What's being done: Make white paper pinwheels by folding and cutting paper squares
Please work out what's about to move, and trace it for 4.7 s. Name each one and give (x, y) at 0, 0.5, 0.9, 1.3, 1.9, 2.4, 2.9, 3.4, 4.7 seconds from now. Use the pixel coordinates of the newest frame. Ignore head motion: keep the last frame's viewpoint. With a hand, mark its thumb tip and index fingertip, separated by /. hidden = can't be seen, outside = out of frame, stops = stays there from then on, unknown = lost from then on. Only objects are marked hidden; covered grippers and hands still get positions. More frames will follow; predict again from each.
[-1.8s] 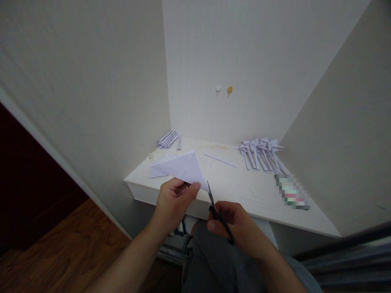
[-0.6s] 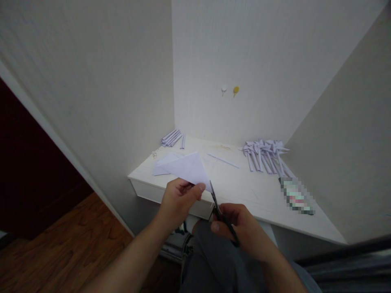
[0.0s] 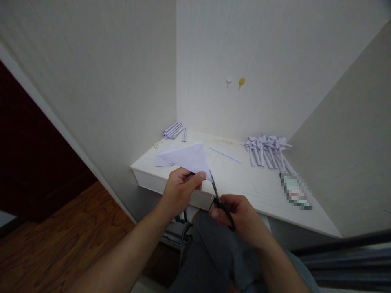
creased white paper square: (192, 158) (192, 158) (195, 163) (197, 164) (196, 166) (195, 166) (197, 167) (201, 168) (204, 172)
left hand: (206, 173)/(202, 185) (205, 172)/(201, 184) (209, 178)/(204, 189) (212, 180)/(206, 183) (211, 176)/(203, 186) (208, 176)/(202, 187) (209, 175)/(203, 187) (212, 173)/(205, 184) (213, 177)/(208, 187)
right hand: (206, 215)/(218, 218) (205, 213)/(219, 217) (205, 214)/(217, 215) (206, 212)/(217, 213) (206, 212)/(217, 213) (206, 211)/(217, 214) (208, 203)/(221, 210) stops

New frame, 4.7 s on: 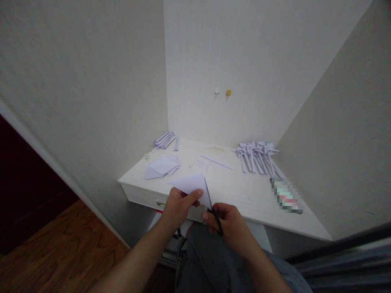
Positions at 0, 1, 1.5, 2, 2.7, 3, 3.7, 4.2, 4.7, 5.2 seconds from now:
creased white paper square: (194, 185) (194, 187) (195, 187) (195, 188) (188, 191) (175, 198) (144, 211) (156, 203) (156, 202) (163, 189)
black-handled scissors: (213, 208) (212, 207) (212, 207) (212, 206) (224, 189) (225, 189) (229, 188) stops
left hand: (203, 190)/(199, 200) (204, 193)/(201, 200) (204, 193)/(201, 200) (206, 196)/(203, 201) (195, 198)/(192, 206) (185, 205)/(180, 210) (155, 218)/(150, 225) (166, 209)/(161, 215) (166, 208)/(162, 215) (173, 197)/(168, 205)
right hand: (200, 215)/(213, 224) (197, 211)/(210, 221) (199, 210)/(210, 220) (200, 208)/(209, 219) (224, 197)/(229, 194) (226, 194)/(229, 195) (204, 184)/(203, 185) (178, 247)/(177, 244) (172, 243)/(172, 244) (193, 180)/(191, 178)

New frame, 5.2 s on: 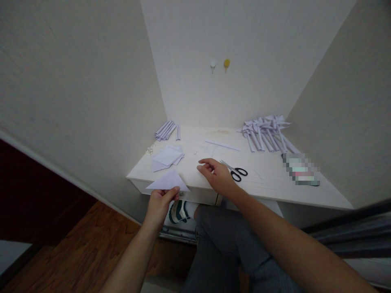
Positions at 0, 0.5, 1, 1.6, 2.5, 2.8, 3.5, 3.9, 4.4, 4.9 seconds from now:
creased white paper square: (170, 181) (203, 152) (205, 151) (209, 154) (208, 153) (208, 154) (209, 157) (209, 157) (210, 157) (211, 164)
left hand: (180, 187)/(177, 195) (201, 155)/(196, 161) (204, 152)/(200, 158) (206, 155)/(203, 161) (200, 152)/(197, 157) (199, 151)/(197, 156) (200, 151)/(200, 158) (200, 153)/(200, 157) (202, 157)/(201, 156) (206, 161)/(201, 152)
right hand: (199, 168)/(197, 166) (207, 152)/(208, 155) (205, 159)/(209, 163) (207, 161)/(208, 164) (211, 163)/(217, 166) (212, 158)/(214, 166) (211, 162)/(211, 164) (215, 155)/(210, 165) (216, 156)/(214, 165) (212, 166)/(212, 167)

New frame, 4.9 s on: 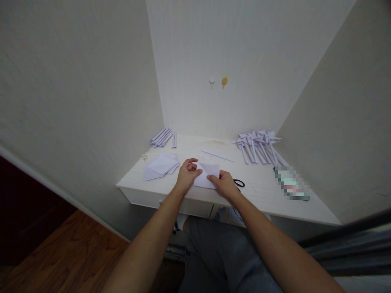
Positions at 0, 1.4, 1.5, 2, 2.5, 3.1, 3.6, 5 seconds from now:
left hand: (202, 171)/(198, 162) (200, 171)/(202, 168) (200, 171)/(203, 169) (204, 173)/(208, 169) (211, 173)/(207, 176) (208, 169)/(205, 172) (208, 170)/(206, 172) (204, 166)/(201, 168)
right hand: (208, 177)/(207, 177) (215, 174)/(212, 171) (217, 167)/(212, 172) (210, 178)/(211, 179) (215, 171)/(216, 171) (215, 171)/(216, 174) (215, 170)/(213, 174) (209, 177)/(211, 181)

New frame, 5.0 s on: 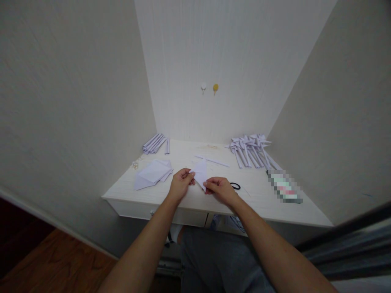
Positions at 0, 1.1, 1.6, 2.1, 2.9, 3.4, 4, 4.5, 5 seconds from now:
creased white paper square: (200, 173) (203, 181) (202, 184) (197, 180) (193, 183) (199, 197) (155, 186) (154, 185) (153, 182)
left hand: (197, 172)/(194, 174) (199, 177)/(197, 179) (198, 179)/(197, 181) (192, 174)/(193, 177) (191, 182)/(186, 174) (194, 196)/(196, 195) (150, 184)/(150, 186) (150, 185)/(150, 186) (154, 183)/(151, 183)
right hand: (202, 184)/(205, 188) (207, 178)/(209, 183) (211, 176)/(215, 182) (209, 184)/(211, 189) (196, 185)/(194, 187) (204, 199)/(203, 196) (201, 165)/(203, 167) (187, 168)/(185, 169) (226, 177)/(227, 178)

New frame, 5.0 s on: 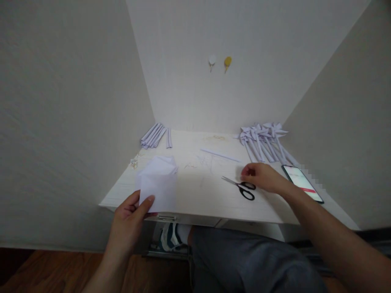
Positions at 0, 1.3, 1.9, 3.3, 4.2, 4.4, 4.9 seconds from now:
creased white paper square: (157, 193) (204, 156) (199, 181) (219, 172) (214, 156) (222, 154) (228, 144)
black-handled scissors: (241, 186) (247, 203) (249, 204) (256, 176) (272, 185) (370, 218) (253, 233)
left hand: (159, 196)/(155, 192) (200, 157)/(193, 154) (196, 186)/(192, 182) (218, 177)/(206, 171) (213, 163)/(206, 160) (219, 165)/(207, 155) (218, 163)/(194, 153)
right hand: (242, 178)/(242, 179) (255, 210)/(255, 205) (257, 209)/(258, 211) (231, 184)/(237, 190) (242, 196)/(250, 198) (288, 208)/(297, 213) (243, 283)/(249, 261)

